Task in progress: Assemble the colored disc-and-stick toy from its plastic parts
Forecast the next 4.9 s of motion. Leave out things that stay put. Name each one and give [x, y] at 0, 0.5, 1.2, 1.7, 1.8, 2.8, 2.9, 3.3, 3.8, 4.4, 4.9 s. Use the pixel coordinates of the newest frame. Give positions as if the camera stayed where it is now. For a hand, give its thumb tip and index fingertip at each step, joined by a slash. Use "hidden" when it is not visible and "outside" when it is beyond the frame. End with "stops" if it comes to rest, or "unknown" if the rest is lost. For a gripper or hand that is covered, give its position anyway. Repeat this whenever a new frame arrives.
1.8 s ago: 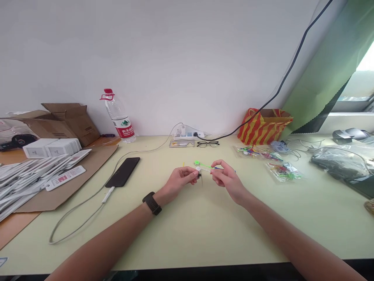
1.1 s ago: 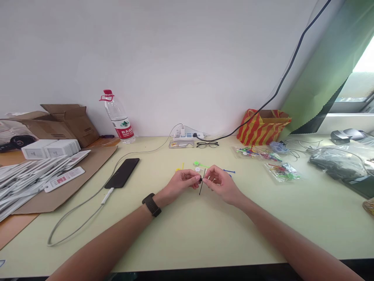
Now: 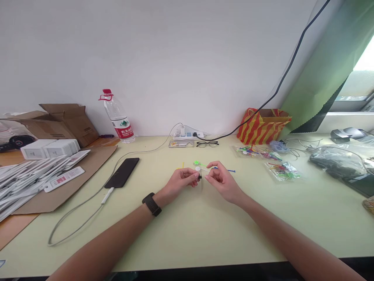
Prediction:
black disc-and-stick spinner: [200, 177] [200, 177] [195, 167] [195, 166] [196, 167] [201, 175] [202, 178] [206, 176] [243, 161] [245, 166] [245, 166]
white disc-and-stick spinner: [198, 169] [198, 169] [198, 169] [198, 169] [198, 169] [198, 169] [198, 169] [198, 169] [198, 169] [206, 182] [206, 185]
left hand: [200, 175]/[200, 179] [200, 174]/[201, 179] [194, 167]/[198, 165] [180, 157]/[195, 165] [184, 159]/[197, 165] [200, 179]/[204, 173] [204, 186]/[206, 176] [206, 189]/[208, 176] [196, 184]/[200, 169] [204, 193]/[211, 181] [206, 191]/[211, 186]
right hand: [206, 176]/[208, 171] [209, 172]/[209, 170] [215, 165]/[212, 165] [224, 156]/[222, 158] [226, 155]/[223, 157] [208, 177]/[206, 170] [206, 181]/[203, 175] [209, 176]/[207, 178] [244, 163]/[242, 164] [213, 176]/[206, 173] [212, 173]/[208, 176]

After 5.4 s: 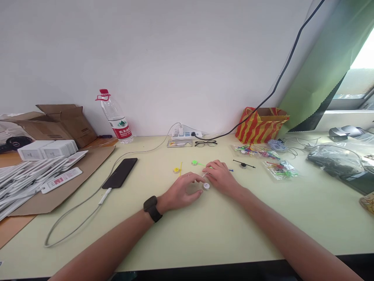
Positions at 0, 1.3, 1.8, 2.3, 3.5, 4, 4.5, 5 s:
white disc-and-stick spinner: [206, 186] [198, 180] [199, 181] [199, 182] [196, 174] [199, 179] [199, 177] [198, 176]
left hand: [203, 192]/[209, 185] [202, 188]/[203, 179] [203, 186]/[203, 182] [204, 186]/[202, 186] [197, 175]/[197, 172] [199, 179]/[200, 176] [198, 177]/[199, 175] [197, 176]/[198, 175]
right hand: [208, 174]/[204, 177] [206, 177]/[200, 176] [206, 184]/[200, 182] [205, 184]/[199, 184] [212, 169]/[207, 170] [202, 179]/[205, 176] [208, 176]/[206, 170] [208, 174]/[208, 168]

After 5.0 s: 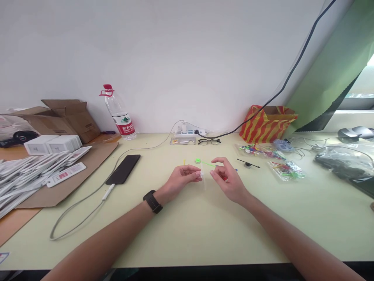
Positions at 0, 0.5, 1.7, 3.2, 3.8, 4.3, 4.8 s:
left hand: [201, 174]/[201, 173] [203, 179]/[204, 174] [202, 177]/[202, 175] [203, 177]/[203, 175] [206, 181]/[205, 177] stops
right hand: [212, 172]/[212, 166] [206, 178]/[207, 170] [207, 177]/[208, 171] [205, 178]/[207, 173] [204, 177]/[203, 174] [204, 179]/[204, 176] [203, 181]/[204, 177]

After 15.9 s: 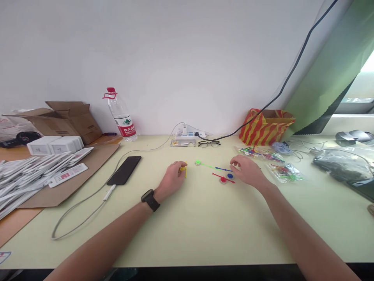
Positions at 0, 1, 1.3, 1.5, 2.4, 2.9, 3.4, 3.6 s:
yellow disc-and-stick spinner: [183, 169] [193, 175] [187, 173] [182, 167] [183, 168] [185, 170] [180, 170] [180, 170]
blue disc-and-stick spinner: [230, 176] [229, 171] [229, 171] [229, 171] [231, 171] [224, 172] [214, 185] [213, 183]
left hand: [183, 171]/[187, 168] [197, 179]/[198, 175] [193, 172]/[196, 171] [184, 167]/[186, 167] [189, 170]/[190, 169] [191, 170]/[193, 171] [204, 189]/[200, 190] [202, 186]/[201, 188]
right hand: [234, 167]/[233, 167] [229, 171]/[231, 176] [229, 172]/[228, 173] [229, 174]/[227, 174] [231, 172]/[230, 174] [221, 173]/[220, 177] [210, 188]/[211, 191] [210, 186]/[211, 189]

